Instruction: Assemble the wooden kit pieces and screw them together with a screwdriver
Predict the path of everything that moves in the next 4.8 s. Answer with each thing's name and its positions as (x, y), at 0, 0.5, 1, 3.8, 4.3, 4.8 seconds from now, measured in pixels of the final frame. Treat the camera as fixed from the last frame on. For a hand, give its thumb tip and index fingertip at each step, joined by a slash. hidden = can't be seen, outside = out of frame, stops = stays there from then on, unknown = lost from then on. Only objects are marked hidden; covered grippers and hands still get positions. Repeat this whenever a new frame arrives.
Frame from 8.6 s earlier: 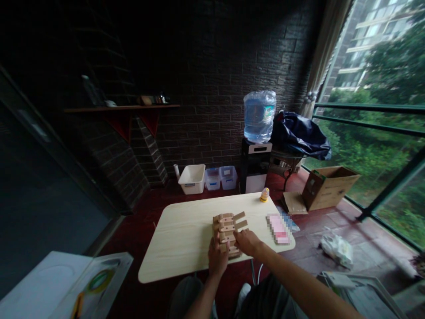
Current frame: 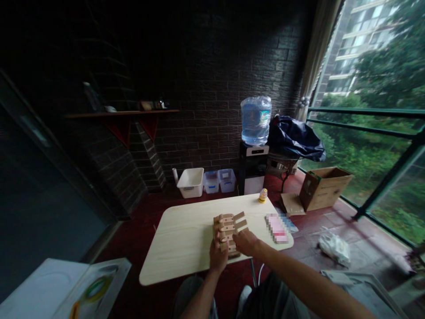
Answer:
left hand: (225, 242)/(221, 232) (226, 242)/(220, 232) (226, 242)/(221, 232) (227, 243)/(221, 231) (227, 243)/(221, 231) (227, 251)/(219, 234)

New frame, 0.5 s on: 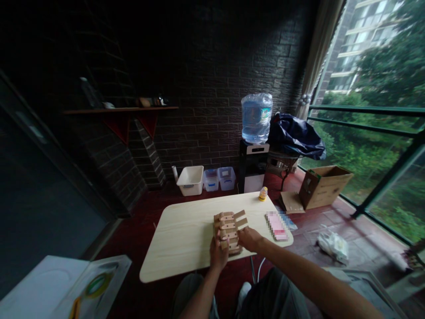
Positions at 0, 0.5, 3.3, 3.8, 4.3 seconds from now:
left hand: (226, 240)/(220, 230) (226, 239)/(221, 230) (227, 240)/(221, 229) (227, 241)/(221, 229) (227, 249)/(219, 231)

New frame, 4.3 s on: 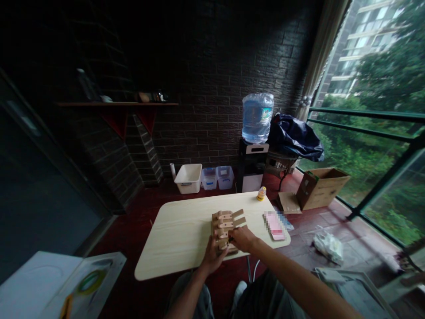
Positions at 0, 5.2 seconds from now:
right hand: (232, 241)/(230, 240) (238, 229)/(236, 229)

